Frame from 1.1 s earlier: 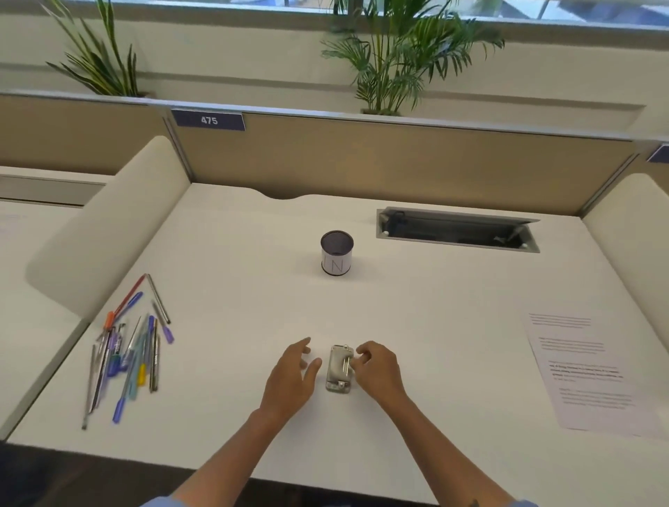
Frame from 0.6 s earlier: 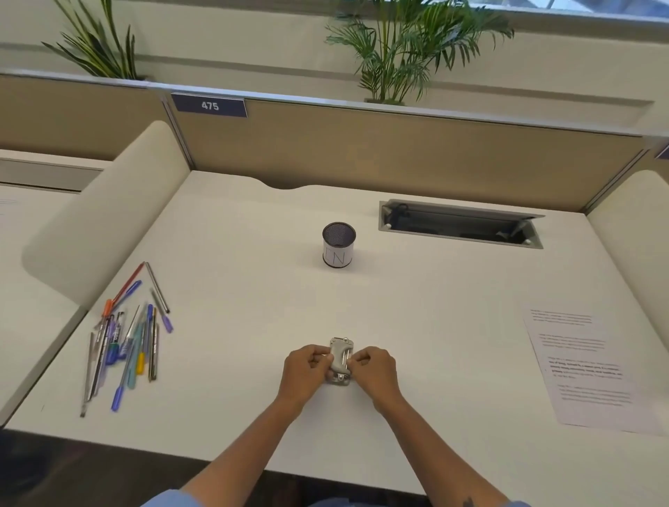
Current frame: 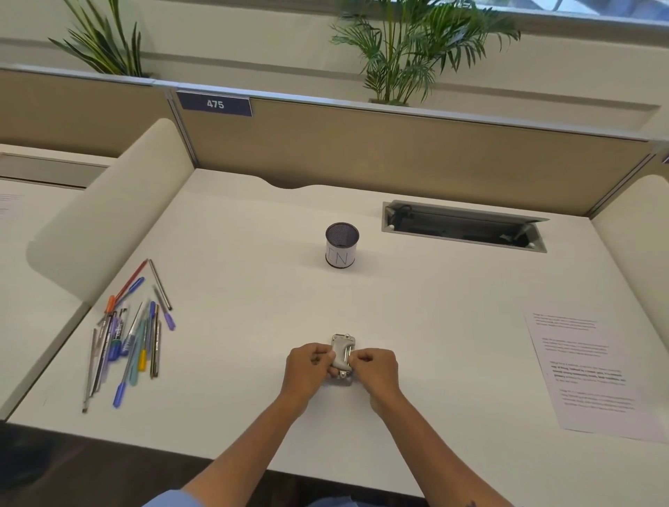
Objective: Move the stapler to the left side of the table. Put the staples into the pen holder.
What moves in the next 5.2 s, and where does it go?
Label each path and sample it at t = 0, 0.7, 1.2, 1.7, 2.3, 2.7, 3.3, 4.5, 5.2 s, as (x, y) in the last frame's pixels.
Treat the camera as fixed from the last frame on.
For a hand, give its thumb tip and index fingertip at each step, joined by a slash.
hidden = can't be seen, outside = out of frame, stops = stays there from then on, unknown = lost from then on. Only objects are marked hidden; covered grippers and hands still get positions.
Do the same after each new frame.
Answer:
silver metal stapler (hole punch style): (343, 358) (269, 331) (210, 339) (187, 339) stops
left hand: (330, 356)/(333, 356) (254, 333)/(257, 331) (195, 342)/(197, 337) (171, 342)/(173, 337) (186, 328)/(168, 308) (259, 338)/(241, 303) (330, 346)/(320, 312) (311, 370)/(307, 338) (308, 380)/(307, 346)
right hand: (352, 362)/(351, 373) (282, 339)/(273, 336) (217, 348)/(220, 340) (193, 348)/(197, 341) (210, 332)/(218, 316) (277, 337)/(296, 307) (369, 356)/(389, 329) (343, 386)/(351, 376) (350, 354)/(351, 352)

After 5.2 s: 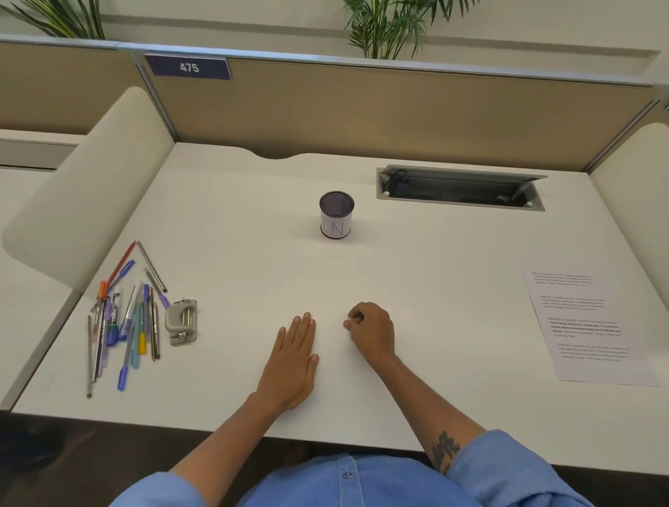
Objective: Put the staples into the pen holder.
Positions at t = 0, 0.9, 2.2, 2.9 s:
right hand: (352, 324)/(353, 321) (355, 317)/(349, 320) (372, 314)/(358, 307) (354, 199)/(345, 197)

